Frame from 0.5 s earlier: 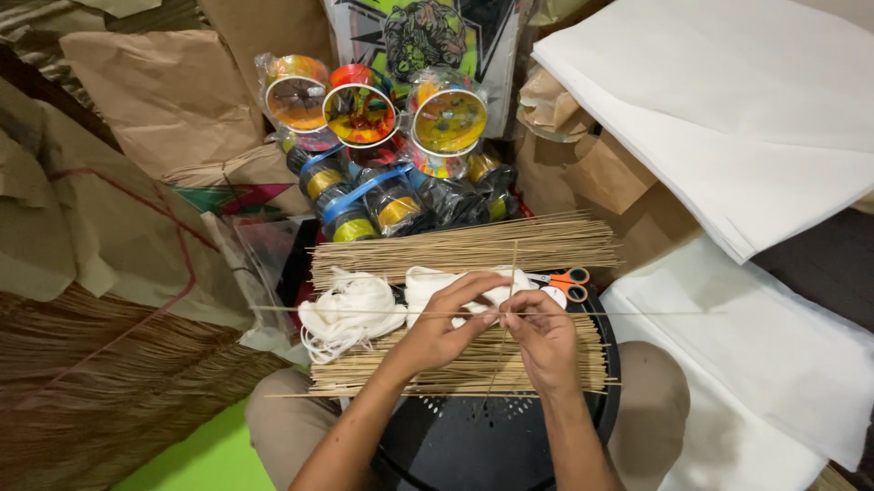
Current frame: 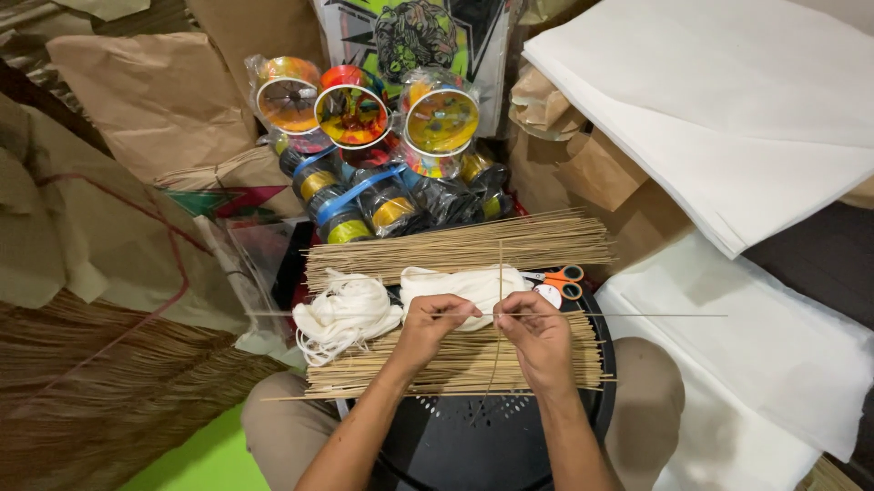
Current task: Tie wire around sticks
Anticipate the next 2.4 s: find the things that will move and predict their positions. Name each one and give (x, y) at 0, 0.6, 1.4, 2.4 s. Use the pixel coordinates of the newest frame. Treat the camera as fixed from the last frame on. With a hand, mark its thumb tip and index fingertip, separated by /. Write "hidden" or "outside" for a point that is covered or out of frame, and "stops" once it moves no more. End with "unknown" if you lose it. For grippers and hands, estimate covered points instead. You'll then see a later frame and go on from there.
crossed thin bamboo sticks: (497, 315) (494, 297) (515, 328) (491, 319)
thin white tying thread: (486, 315) (478, 314) (444, 289) (485, 318)
left hand: (478, 306)/(483, 309) (452, 316)/(456, 320) (373, 253)/(379, 253) (488, 325)/(497, 303)
right hand: (498, 318)/(506, 305) (484, 302)/(488, 289) (513, 334)/(520, 328) (493, 323)/(501, 306)

